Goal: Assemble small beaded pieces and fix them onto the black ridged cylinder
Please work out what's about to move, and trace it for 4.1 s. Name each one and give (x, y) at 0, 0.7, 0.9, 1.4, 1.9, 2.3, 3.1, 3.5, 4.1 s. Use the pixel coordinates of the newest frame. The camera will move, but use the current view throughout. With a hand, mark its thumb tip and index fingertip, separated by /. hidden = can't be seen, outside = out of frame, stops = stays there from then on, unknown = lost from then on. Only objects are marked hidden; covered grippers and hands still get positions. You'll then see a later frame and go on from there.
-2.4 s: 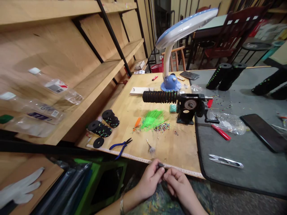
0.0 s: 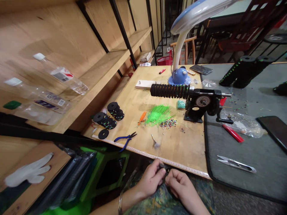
small dark grey bead holder: (162, 165) (163, 167) (163, 168) (163, 169) (162, 170) (161, 170) (161, 168) (159, 159) (151, 156)
left hand: (168, 168)/(163, 172) (167, 170)/(163, 173) (167, 172)/(164, 174) (167, 172)/(165, 176) (168, 177)/(165, 175) (173, 184)/(167, 172) (169, 172)/(168, 173) (165, 163)/(164, 166) (159, 159)/(160, 160)
right hand: (164, 175)/(171, 183) (165, 172)/(171, 181) (166, 170)/(169, 178) (167, 167)/(169, 172) (171, 165)/(171, 170) (172, 164)/(172, 170) (171, 165)/(171, 171) (168, 173)/(171, 180) (174, 166)/(175, 174)

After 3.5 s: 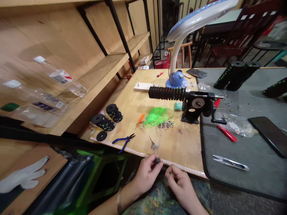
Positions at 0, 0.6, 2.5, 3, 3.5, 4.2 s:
small dark grey bead holder: (157, 160) (149, 157) hidden hidden (142, 144) (154, 162)
small orange bead holder with thin wires: (138, 125) (138, 125) (138, 125) (140, 123) (153, 142) (163, 162)
left hand: (163, 164)/(162, 166) (157, 160)/(158, 160) (137, 129)/(138, 126) (140, 123)/(143, 122) (156, 143)/(153, 145) (170, 165)/(161, 168)
right hand: (166, 174)/(168, 180) (172, 166)/(173, 174) unknown

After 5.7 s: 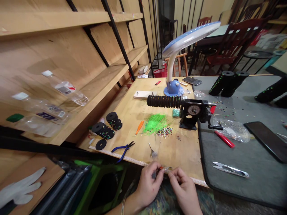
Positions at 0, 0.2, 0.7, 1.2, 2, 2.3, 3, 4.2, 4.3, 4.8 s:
small orange bead holder with thin wires: (162, 169) (163, 170) (164, 172) (165, 173) (163, 172) (162, 174) (161, 172) hidden hidden (162, 178)
left hand: (162, 169)/(162, 174) (162, 170)/(162, 175) (164, 173)/(167, 177) (166, 175)/(166, 180) (167, 174)/(167, 176) (167, 175)/(167, 176) (166, 173)/(166, 175) (172, 176)/(171, 176) (171, 177)/(171, 178) (169, 179)/(169, 182)
right hand: (169, 172)/(170, 181) (169, 171)/(171, 181) (169, 170)/(168, 170) (173, 165)/(173, 172) (174, 167)/(175, 174) stops

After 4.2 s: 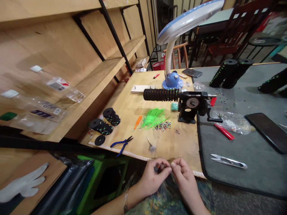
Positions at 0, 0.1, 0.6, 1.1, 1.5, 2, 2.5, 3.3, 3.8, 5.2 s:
small dark grey bead holder: (156, 170) (156, 170) (157, 170) (157, 169) (158, 169) (157, 169) (155, 166) (132, 141) (125, 141) (158, 166)
small orange bead holder with thin wires: hidden hidden (160, 171) (160, 168) (160, 166) (159, 164) (159, 162) (140, 138) (136, 133) (135, 132)
left hand: (170, 168)/(169, 169) (169, 169)/(169, 171) (167, 172)/(167, 174) (167, 168)/(166, 171) (169, 169)/(167, 171) (168, 166)/(168, 168) (164, 161)/(164, 163) (139, 141)/(140, 135) (131, 132)/(134, 131) (167, 163)/(169, 168)
right hand: (172, 162)/(173, 167) (172, 162)/(173, 168) (173, 161)/(173, 168) (173, 161)/(173, 167) (172, 161)/(173, 167) (172, 161)/(172, 167) (168, 171)/(171, 176) (173, 161)/(174, 168) (176, 158)/(175, 164) (170, 165)/(167, 156)

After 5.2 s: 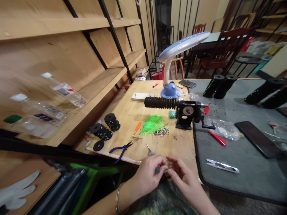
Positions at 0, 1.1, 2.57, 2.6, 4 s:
small dark grey bead holder: (157, 170) (160, 167) (164, 169) (165, 169) (160, 166)
left hand: (166, 167)/(167, 172) (167, 171)/(163, 174) (170, 171)/(164, 173) (170, 171)/(164, 174) (168, 167)/(163, 172)
right hand: (169, 169)/(166, 160) (169, 166)/(169, 174) (172, 166)/(171, 172) (171, 166)/(171, 172) (167, 170)/(168, 178)

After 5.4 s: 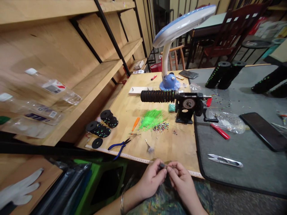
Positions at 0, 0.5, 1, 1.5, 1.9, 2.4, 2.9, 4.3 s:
small dark grey bead holder: (162, 165) (160, 164) (163, 166) (161, 168) (161, 167) (160, 168) (159, 157) (162, 165)
left hand: (169, 167)/(164, 171) (166, 165)/(163, 170) (169, 169)/(166, 173) (172, 175)/(167, 171) (169, 170)/(165, 172) (169, 170)/(168, 171) (163, 158)/(162, 161) (168, 166)/(161, 171)
right hand: (168, 166)/(167, 168) (168, 165)/(167, 170) (171, 162)/(171, 169) (171, 164)/(171, 169) (172, 163)/(171, 169) (171, 164)/(170, 169) (168, 172)/(171, 179) (168, 165)/(167, 168)

